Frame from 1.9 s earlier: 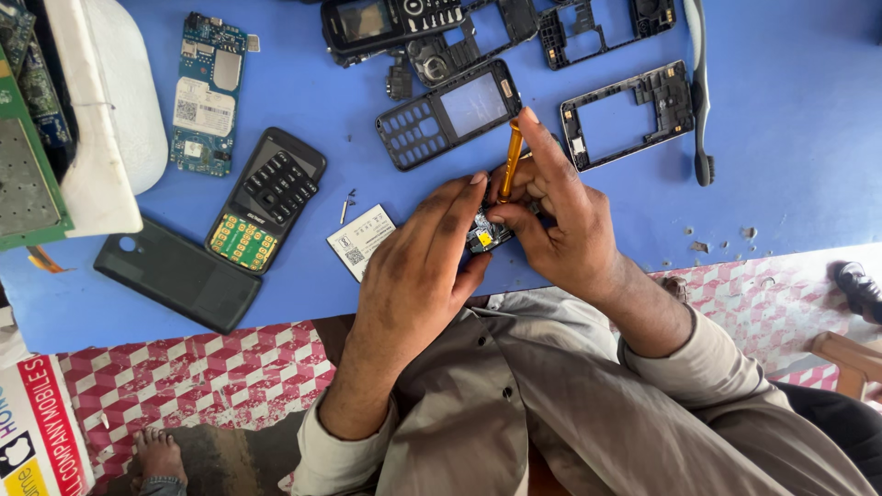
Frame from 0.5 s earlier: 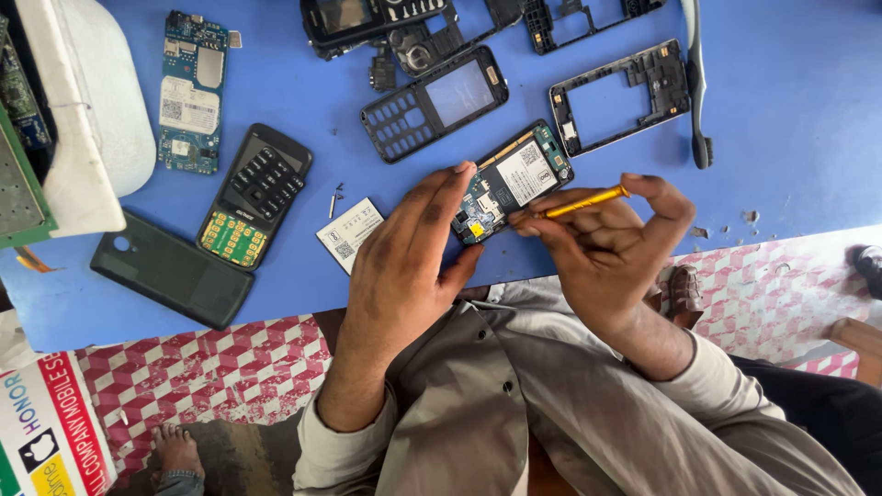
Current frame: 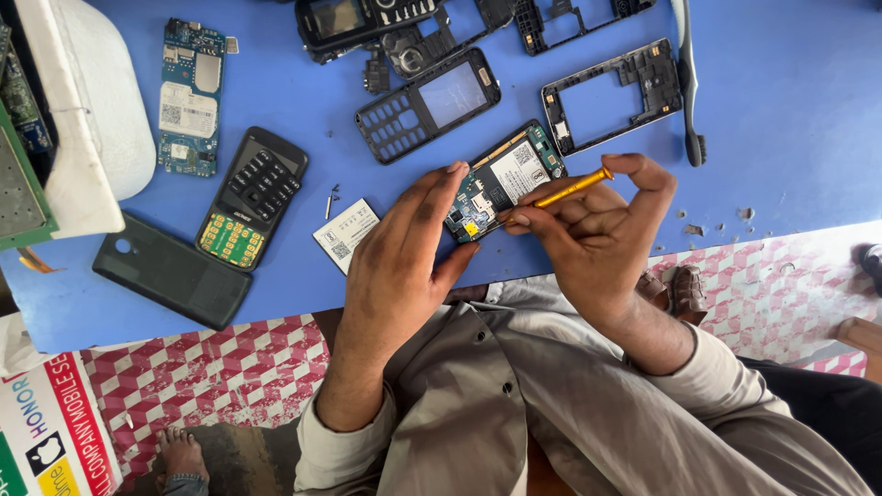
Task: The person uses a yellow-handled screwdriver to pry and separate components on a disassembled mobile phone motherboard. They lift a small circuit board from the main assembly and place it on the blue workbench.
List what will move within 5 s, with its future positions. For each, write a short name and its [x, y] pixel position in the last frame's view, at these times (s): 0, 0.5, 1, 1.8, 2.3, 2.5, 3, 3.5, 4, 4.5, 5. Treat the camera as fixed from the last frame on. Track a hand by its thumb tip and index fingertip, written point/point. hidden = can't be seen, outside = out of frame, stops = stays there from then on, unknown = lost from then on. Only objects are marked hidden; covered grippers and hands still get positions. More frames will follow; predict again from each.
yellow-handled screwdriver: [558, 196] [566, 197] [564, 201] [553, 198] [567, 205] [561, 209] [557, 218] [562, 217] [591, 207] [621, 207] [558, 278]
white phone battery: [349, 236] [349, 236] [349, 236] [349, 236] [349, 236] [349, 236] [349, 236] [349, 236] [349, 236] [338, 246] [337, 249]
left hand: [476, 250]/[455, 162] [478, 246]/[453, 161] [475, 250]/[451, 162] [477, 250]/[452, 162] [477, 250]/[452, 163] [478, 249]/[456, 165] [473, 246]/[459, 164] [477, 248]/[449, 162] [484, 257]/[452, 166] [489, 249]/[445, 168] [474, 259]/[435, 177]
right hand: [533, 206]/[602, 166] [542, 202]/[617, 177] [539, 200]/[582, 184] [535, 206]/[538, 202] [548, 211]/[559, 196] [536, 222]/[550, 205] [531, 228]/[552, 214] [539, 232]/[557, 214] [580, 210]/[585, 203] [604, 207]/[730, 155] [563, 275]/[592, 281]

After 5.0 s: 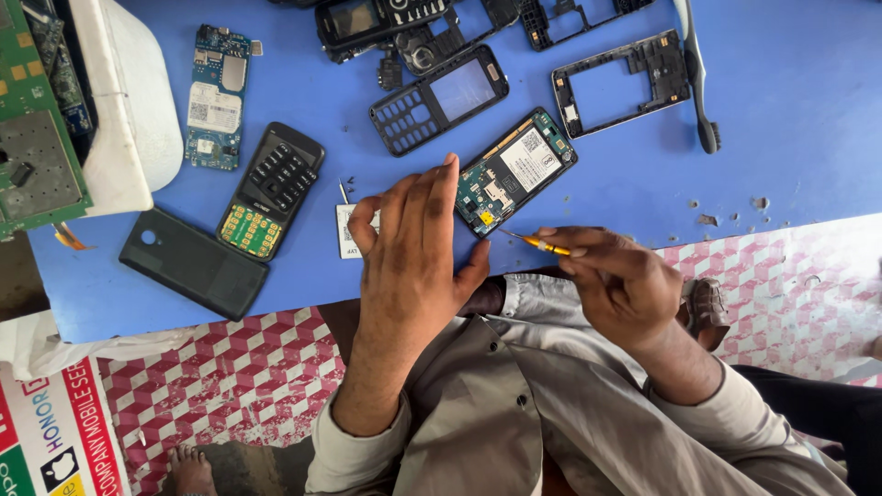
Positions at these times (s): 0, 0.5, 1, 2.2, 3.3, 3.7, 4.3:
yellow-handled screwdriver: [562, 251] [539, 272] [521, 276] [520, 271] [515, 268] [513, 271] [509, 259]
right hand: [567, 249]/[594, 250] [532, 280]/[546, 275] [525, 299]/[525, 256] [529, 295]/[523, 248] [512, 279]/[515, 242] [509, 286]/[512, 244] [515, 282]/[514, 243]

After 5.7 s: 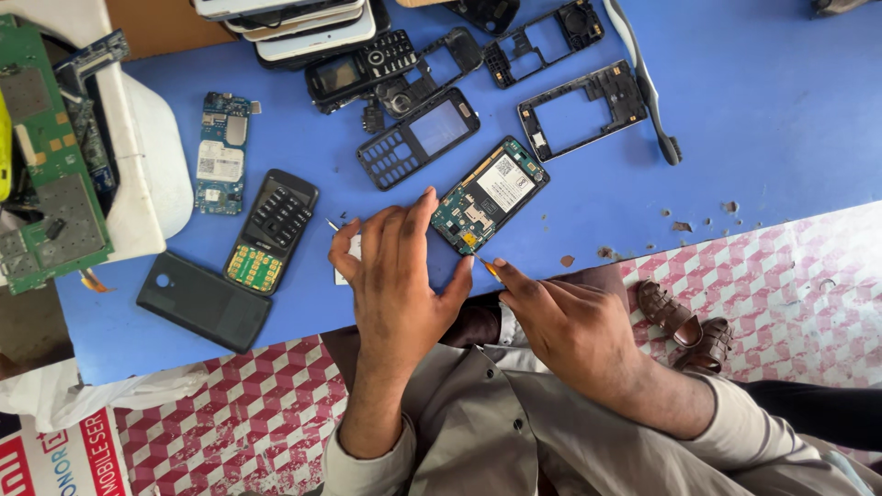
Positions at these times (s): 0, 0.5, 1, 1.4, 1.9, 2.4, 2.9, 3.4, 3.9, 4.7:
yellow-handled screwdriver: [499, 276] [533, 257] [529, 248] [528, 243] [521, 243] [514, 241] [523, 244] [554, 213] stops
small green circuit board with yellow patch: [463, 223] [468, 224] [468, 221] [466, 222] [467, 221] [467, 221] [468, 222] [462, 206] [468, 222] [475, 229]
left hand: [469, 258]/[427, 192] [482, 258]/[441, 197] [473, 251]/[442, 197] [469, 249]/[440, 198] [468, 249]/[440, 198] [468, 248]/[441, 199] [474, 250]/[440, 196] [468, 240]/[460, 224] [471, 246]/[469, 244] [489, 261]/[482, 254]
right hand: [507, 304]/[499, 259] [547, 282]/[536, 249] [542, 271]/[525, 236] [559, 261]/[528, 232] [551, 261]/[518, 228] [526, 261]/[517, 229] [533, 263]/[520, 232] [554, 225]/[553, 198] [549, 230]/[545, 204] [551, 227]/[546, 196]

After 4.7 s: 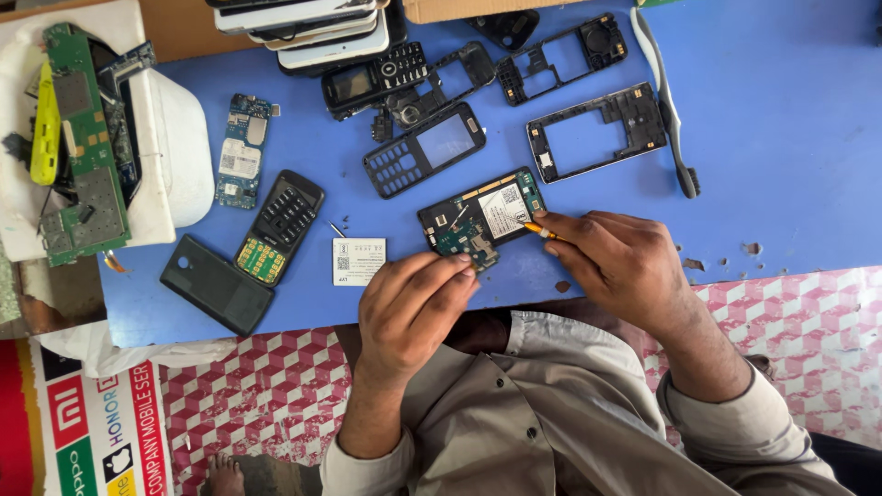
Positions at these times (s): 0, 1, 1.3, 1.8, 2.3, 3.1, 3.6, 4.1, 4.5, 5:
yellow-handled screwdriver: [546, 234] [560, 175] [585, 160] [591, 165] [582, 159] [533, 187] [601, 183] [573, 175] [567, 167] [557, 154]
opened smartphone body with white label: [484, 214] [501, 190] [506, 190] [507, 191] [505, 189] [492, 191] [502, 191] [504, 185] [500, 187] [496, 182]
small green circuit board with yellow patch: [464, 244] [484, 226] [483, 214] [484, 205] [483, 202] [475, 204] [475, 207] [476, 202] stops
white phone battery: [358, 262] [364, 253] [361, 254] [364, 241] stops
left hand: [477, 277]/[467, 271] [497, 237]/[465, 205] [493, 224]/[465, 204] [484, 198]/[470, 168] [481, 192]/[470, 169] [469, 184]/[464, 177] [466, 182]/[465, 169] [466, 177]/[472, 160] [463, 182]/[473, 156] [466, 182]/[474, 153]
right hand: [548, 249]/[544, 217] [564, 182]/[553, 151] [585, 163]/[578, 133] [589, 174]/[586, 137] [579, 166]/[571, 135] [545, 194]/[536, 160] [597, 188]/[598, 157] [573, 185]/[576, 158] [568, 182]/[569, 158] [562, 171]/[564, 153]

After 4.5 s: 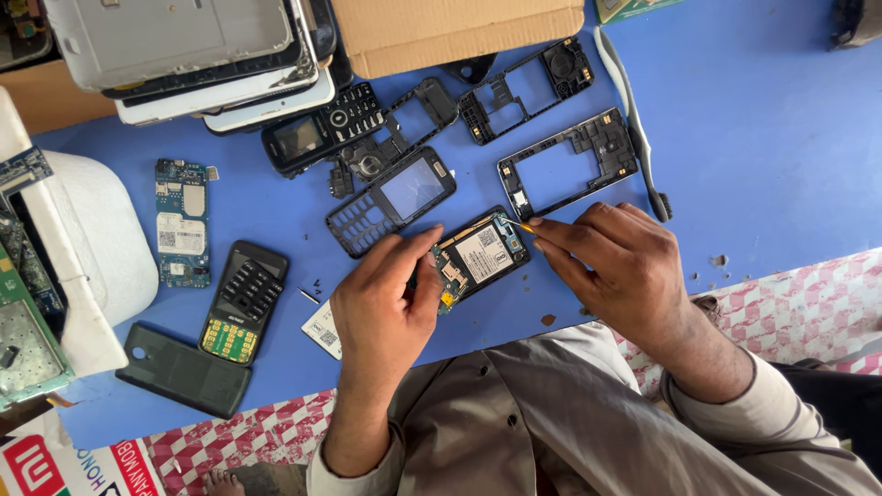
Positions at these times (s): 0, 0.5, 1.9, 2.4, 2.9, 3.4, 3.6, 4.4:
opened smartphone body with white label: [469, 259] [465, 256] [475, 253] [491, 248] stops
small green circuit board with yellow patch: [446, 278] [447, 277] [468, 292] hidden hidden hidden hidden hidden
left hand: [429, 255]/[435, 229] [432, 257]/[437, 228] [484, 264]/[462, 252] [509, 260]/[493, 195] stops
right hand: [538, 245]/[537, 225] [531, 240]/[533, 223] [533, 240]/[518, 209] [527, 239]/[515, 208] [529, 244]/[521, 220] [522, 234]/[509, 199] [520, 234]/[505, 196] [514, 230]/[505, 200]

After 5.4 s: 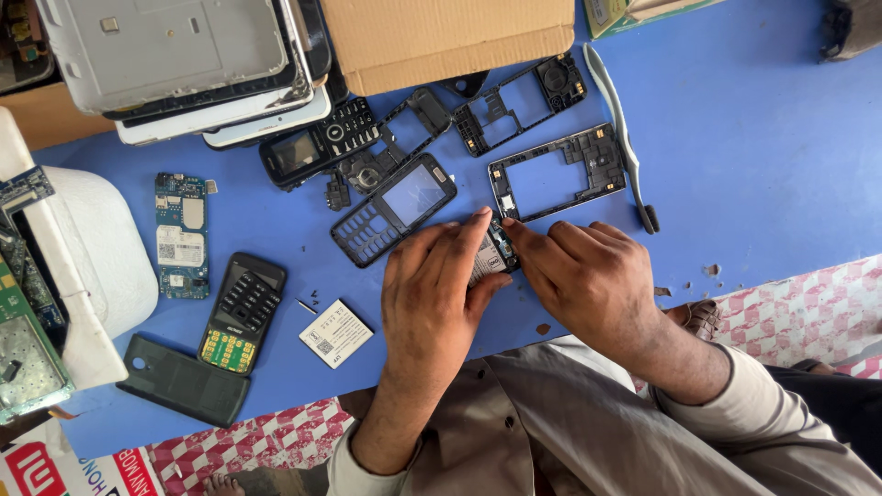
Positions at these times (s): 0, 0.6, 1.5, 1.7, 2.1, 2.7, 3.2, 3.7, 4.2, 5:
yellow-handled screwdriver: hidden hidden hidden hidden hidden hidden hidden hidden [516, 202] [565, 232]
left hand: [513, 277]/[483, 209] [511, 279]/[483, 209] [508, 278]/[475, 207] [508, 279]/[477, 209] [508, 279]/[480, 206] [509, 275]/[483, 219] [510, 274]/[487, 221] [510, 275]/[487, 221] [513, 274]/[483, 217] [463, 302]/[431, 276]
right hand: [518, 251]/[509, 221] [514, 251]/[505, 224] [511, 247]/[508, 222] [508, 246]/[505, 220] [510, 247]/[504, 221] [512, 254]/[510, 221] [509, 256]/[511, 223] [515, 263]/[513, 229] [519, 239]/[516, 200] [556, 219]/[555, 200]

